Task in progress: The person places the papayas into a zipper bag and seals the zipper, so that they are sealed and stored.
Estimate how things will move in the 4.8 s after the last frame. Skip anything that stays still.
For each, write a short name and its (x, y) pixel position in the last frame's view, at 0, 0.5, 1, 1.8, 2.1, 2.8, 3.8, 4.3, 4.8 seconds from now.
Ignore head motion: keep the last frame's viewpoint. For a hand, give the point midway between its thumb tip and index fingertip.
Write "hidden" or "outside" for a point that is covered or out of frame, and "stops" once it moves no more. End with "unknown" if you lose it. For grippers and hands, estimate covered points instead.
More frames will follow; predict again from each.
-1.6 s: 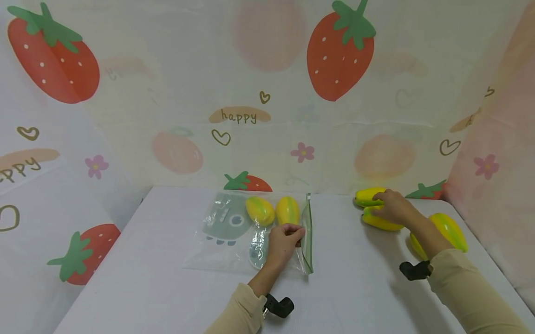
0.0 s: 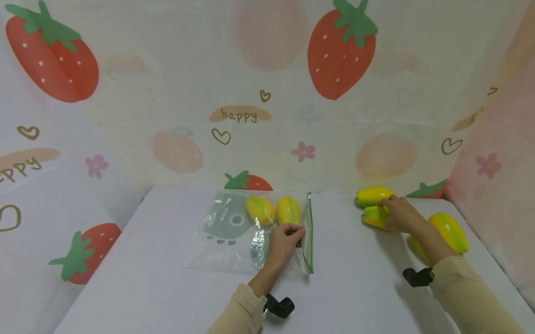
yellow-green papaya: (383, 218) (382, 217) (382, 217) (383, 217) (382, 217) (383, 218) (368, 224) (358, 226) (349, 226)
right hand: (371, 212) (372, 212) (371, 213) (370, 212) (370, 213) (373, 214) (357, 219) (349, 219) (341, 218)

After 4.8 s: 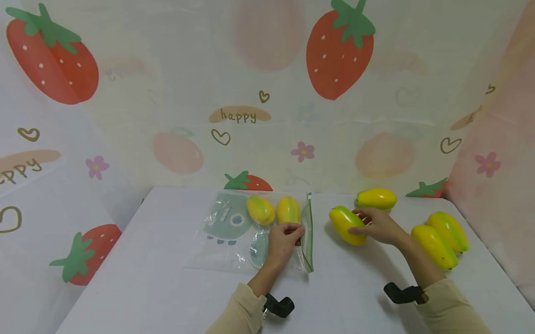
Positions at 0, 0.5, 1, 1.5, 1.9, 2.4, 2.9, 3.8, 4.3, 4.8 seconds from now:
yellow-green papaya: (261, 210) (261, 210) (261, 210) (260, 212) (253, 213) (245, 212) (241, 212) (236, 212) stops
yellow-green papaya: (288, 212) (288, 212) (288, 212) (287, 212) (280, 212) (273, 212) (268, 211) (263, 213) stops
yellow-green papaya: (349, 225) (338, 223) (328, 225) (319, 224) (307, 221) (296, 217) (291, 213) (286, 213) stops
right hand: (341, 218) (332, 215) (321, 216) (310, 216) (305, 213) (301, 214) (301, 216) (306, 213) (317, 206) (327, 200)

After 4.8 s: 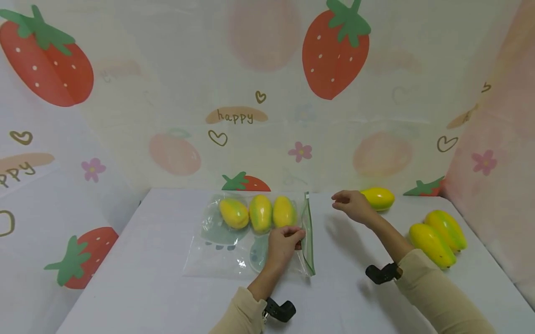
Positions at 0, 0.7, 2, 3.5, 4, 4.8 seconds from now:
right hand: (325, 200) (347, 189) (358, 193) stops

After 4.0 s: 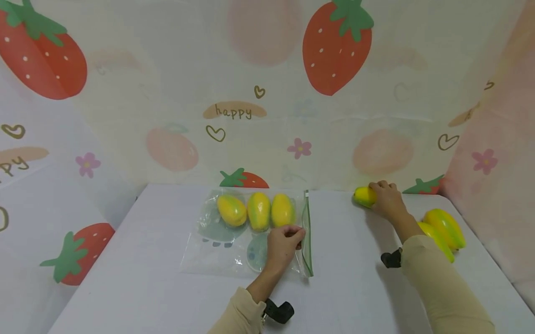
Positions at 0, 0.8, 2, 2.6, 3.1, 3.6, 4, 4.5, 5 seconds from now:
yellow-green papaya: (373, 198) (373, 198) (373, 199) (372, 199) (366, 199) (360, 208) (351, 212) (341, 217) (327, 223)
right hand: (361, 193) (361, 193) (360, 194) (361, 195) (356, 197) (351, 202) (343, 207) (333, 211) (319, 217)

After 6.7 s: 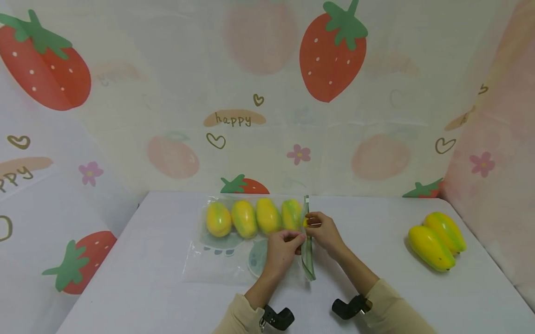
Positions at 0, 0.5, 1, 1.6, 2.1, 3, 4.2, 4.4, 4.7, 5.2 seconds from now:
right hand: (299, 218) (297, 218) (298, 219) (306, 219) (319, 215) (350, 215) (400, 221) (406, 224) (411, 229) (416, 236)

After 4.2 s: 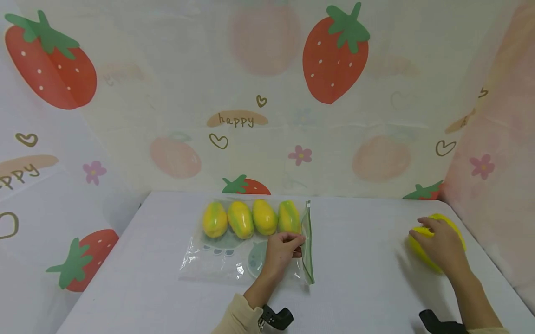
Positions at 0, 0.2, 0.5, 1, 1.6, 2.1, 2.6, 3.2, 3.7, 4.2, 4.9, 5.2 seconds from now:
yellow-green papaya: (427, 250) (427, 250) (427, 250) (429, 248) (430, 248) (428, 247) (420, 248) (393, 249) (372, 247) (354, 247) (322, 252) (314, 252)
right hand: (400, 222) (406, 225) (412, 231) (417, 238) (418, 241) (416, 240) (409, 241) (383, 240) (363, 238) (346, 238) (314, 242) (306, 243)

